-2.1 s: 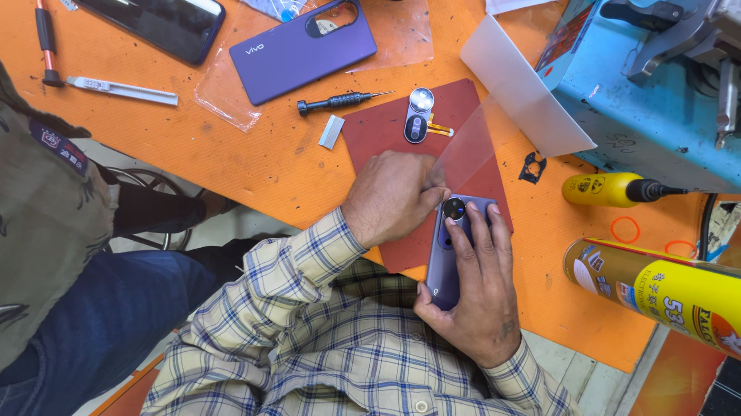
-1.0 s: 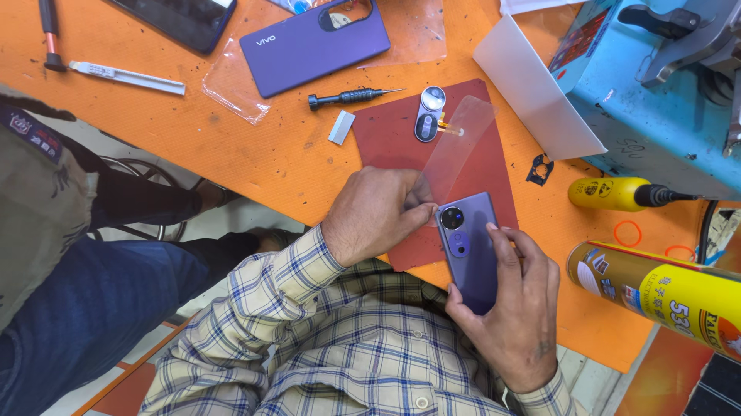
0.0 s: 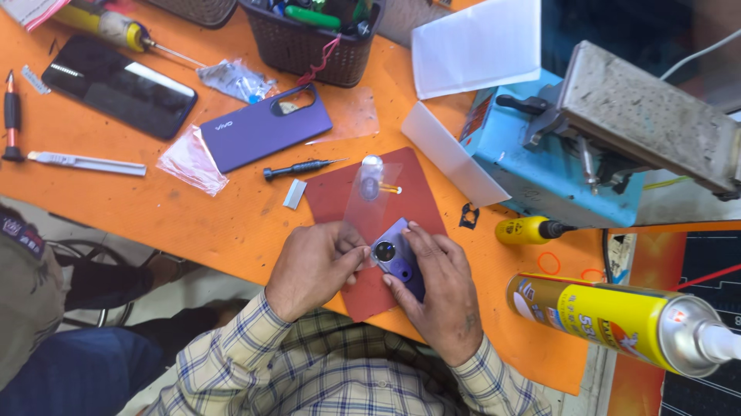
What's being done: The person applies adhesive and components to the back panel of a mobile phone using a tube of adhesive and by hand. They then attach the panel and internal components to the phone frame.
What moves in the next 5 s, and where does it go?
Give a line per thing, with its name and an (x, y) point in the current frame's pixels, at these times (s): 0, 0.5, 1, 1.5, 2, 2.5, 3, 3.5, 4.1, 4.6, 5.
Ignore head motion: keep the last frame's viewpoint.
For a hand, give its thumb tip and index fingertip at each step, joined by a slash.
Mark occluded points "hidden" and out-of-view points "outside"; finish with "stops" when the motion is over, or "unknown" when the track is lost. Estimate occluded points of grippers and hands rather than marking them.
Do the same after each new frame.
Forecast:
purple phone back panel: (405, 261) (407, 258) (404, 265) (406, 265) (408, 268) (410, 268) (409, 270) (410, 270) (411, 270) stops
clear plastic sheet: (366, 202) (364, 201) (369, 202) (375, 203) (385, 206) (405, 212) (413, 216) (413, 208) (414, 212) (415, 209) (411, 206)
left hand: (364, 250)/(361, 254) (363, 244)/(359, 253) (362, 243)/(360, 250) (366, 243)/(360, 251) (365, 243)/(359, 243) (369, 240)/(366, 242) (371, 240)/(369, 242) stops
right hand: (389, 281)/(409, 229) (388, 279)/(411, 226) (388, 278)/(408, 234) (391, 280)/(403, 248) (392, 280)/(403, 247) (395, 280)/(405, 250) (395, 281)/(406, 251) (398, 281)/(406, 251) (395, 281)/(405, 246) (400, 272)/(405, 250) (408, 261)/(410, 250)

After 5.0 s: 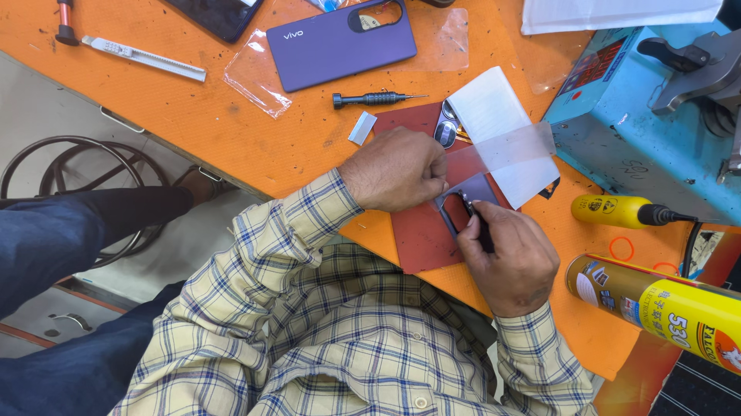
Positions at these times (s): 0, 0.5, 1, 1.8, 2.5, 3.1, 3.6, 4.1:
purple camera lens cover: (476, 220) (480, 207) (496, 193) (515, 156) (494, 136) (487, 139) stops
camera lens cover with orange flex cable: (447, 126) (447, 126) (447, 126) (447, 126) (447, 126) (444, 116) (437, 153) (410, 201)
clear plastic sheet: (496, 153) (419, 97) (370, 34) (357, 14) (366, 25) stops
left hand: (440, 189)/(430, 186) (393, 166)/(390, 162) (384, 75)/(367, 24) (343, 45)/outside (397, 135)/(396, 67) (431, 139)/(461, 77) (431, 180)/(434, 134) (377, 199)/(408, 188)
right hand: (474, 216)/(480, 204) (492, 205)/(497, 191) (513, 195)/(515, 178) (529, 169)/(543, 145) (495, 162)/(506, 144) (516, 239)/(536, 222) (503, 264)/(524, 249) (504, 276)/(521, 261)

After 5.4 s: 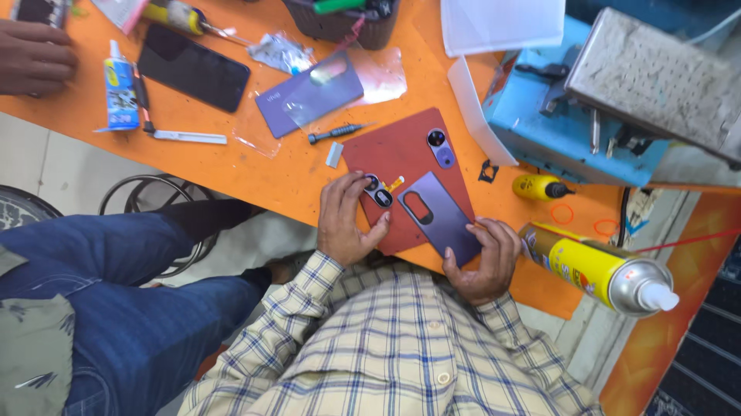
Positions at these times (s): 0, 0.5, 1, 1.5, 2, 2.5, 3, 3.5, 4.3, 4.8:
purple phone back panel: (441, 218) (436, 244) (435, 244) (435, 237) (432, 239) (433, 238) (439, 245) (435, 243) (433, 242) (440, 241)
camera lens cover with orange flex cable: (377, 191) (358, 207) stops
left hand: (385, 216)/(367, 182) (362, 225)/(343, 197) (324, 192)/(321, 169) (377, 229)/(365, 182) (363, 133)/(346, 97) (309, 51)/(288, 25) (135, 194)/(172, 185) (118, 199)/(132, 199) (90, 160)/(185, 169) (130, 127)/(178, 132)
right hand: (452, 249)/(474, 228) (455, 272)/(484, 252) (450, 270)/(476, 249) (445, 263)/(469, 243) (445, 264)/(469, 242) (445, 263)/(469, 242) (454, 263)/(474, 245) (450, 264)/(470, 246) (443, 268)/(460, 251) (449, 262)/(465, 246)

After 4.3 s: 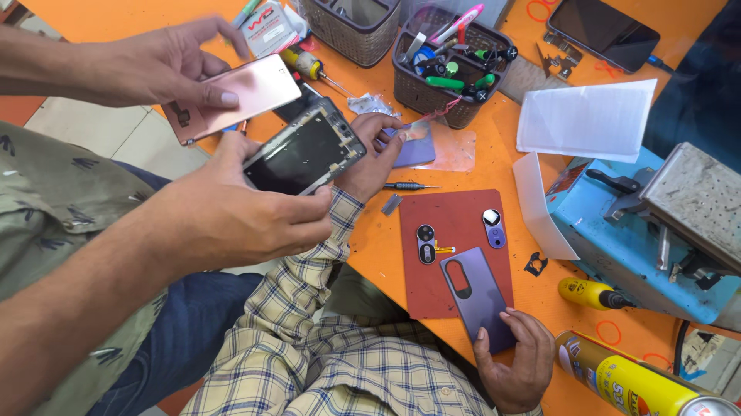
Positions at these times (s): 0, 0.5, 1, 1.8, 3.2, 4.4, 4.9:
purple phone back panel: (479, 300) (487, 302) (483, 297) (452, 276) (475, 297) stops
left hand: (245, 141)/(313, 168) (266, 126)/(294, 140) (289, 143)/(290, 135) (394, 191)/(379, 152) (453, 254)/(455, 244) (356, 59)/(348, 43) (356, 69)/(349, 54)
right hand: (484, 330)/(507, 316) (489, 326)/(510, 314) (470, 333)/(497, 311) (453, 315)/(469, 296) (502, 305)/(487, 259) (547, 274)/(538, 256) (536, 279)/(528, 252)

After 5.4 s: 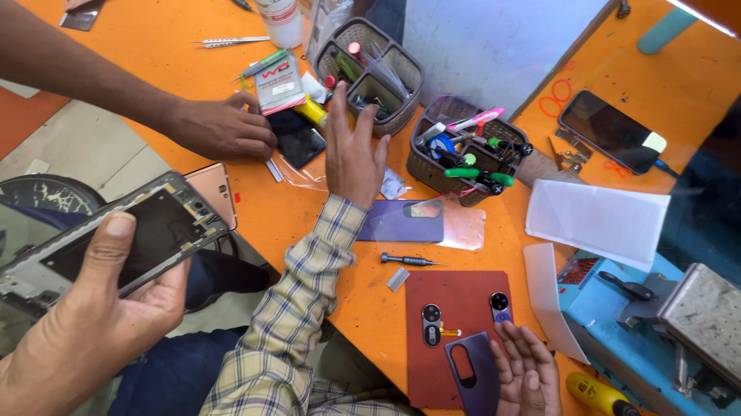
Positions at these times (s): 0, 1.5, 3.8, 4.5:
purple phone back panel: (477, 379) (477, 379) (475, 410) outside
left hand: (387, 139)/(376, 113) (428, 149)/(429, 130) (236, 189)/(253, 183) (202, 188)/(202, 181)
right hand: (535, 365)/(526, 332) (527, 406)/(520, 365) outside/(493, 414) outside

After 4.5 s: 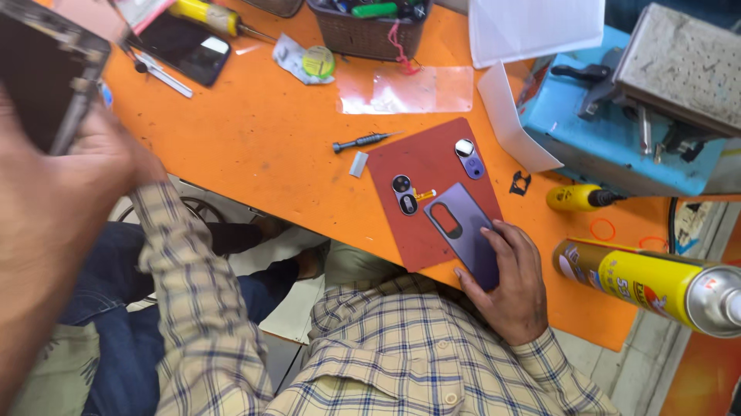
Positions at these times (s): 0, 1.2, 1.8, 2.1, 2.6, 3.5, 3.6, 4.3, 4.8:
blue adhesive tube: hidden (427, 264) (417, 272) (402, 250) (384, 244) (392, 256) (406, 264) (413, 217) (416, 218)
small white tube cap: hidden (469, 259) (456, 262) (450, 242) (446, 227) (424, 149) stops
left hand: (89, 113)/(85, 106) (405, 252)/(408, 274) (412, 284)/(395, 282) (390, 243)/(398, 262) (371, 233)/(382, 249) (391, 259)/(377, 257) (403, 266)/(389, 262) (417, 220)/(408, 208) (419, 221)/(407, 212)
right hand: (463, 270)/(489, 227) (470, 249)/(463, 254) (458, 249)/(459, 283) (451, 250)/(446, 246) (455, 231)/(456, 227) (433, 279)/(436, 231) (437, 284)/(435, 248) (472, 264)/(493, 235) (461, 274)/(495, 231)

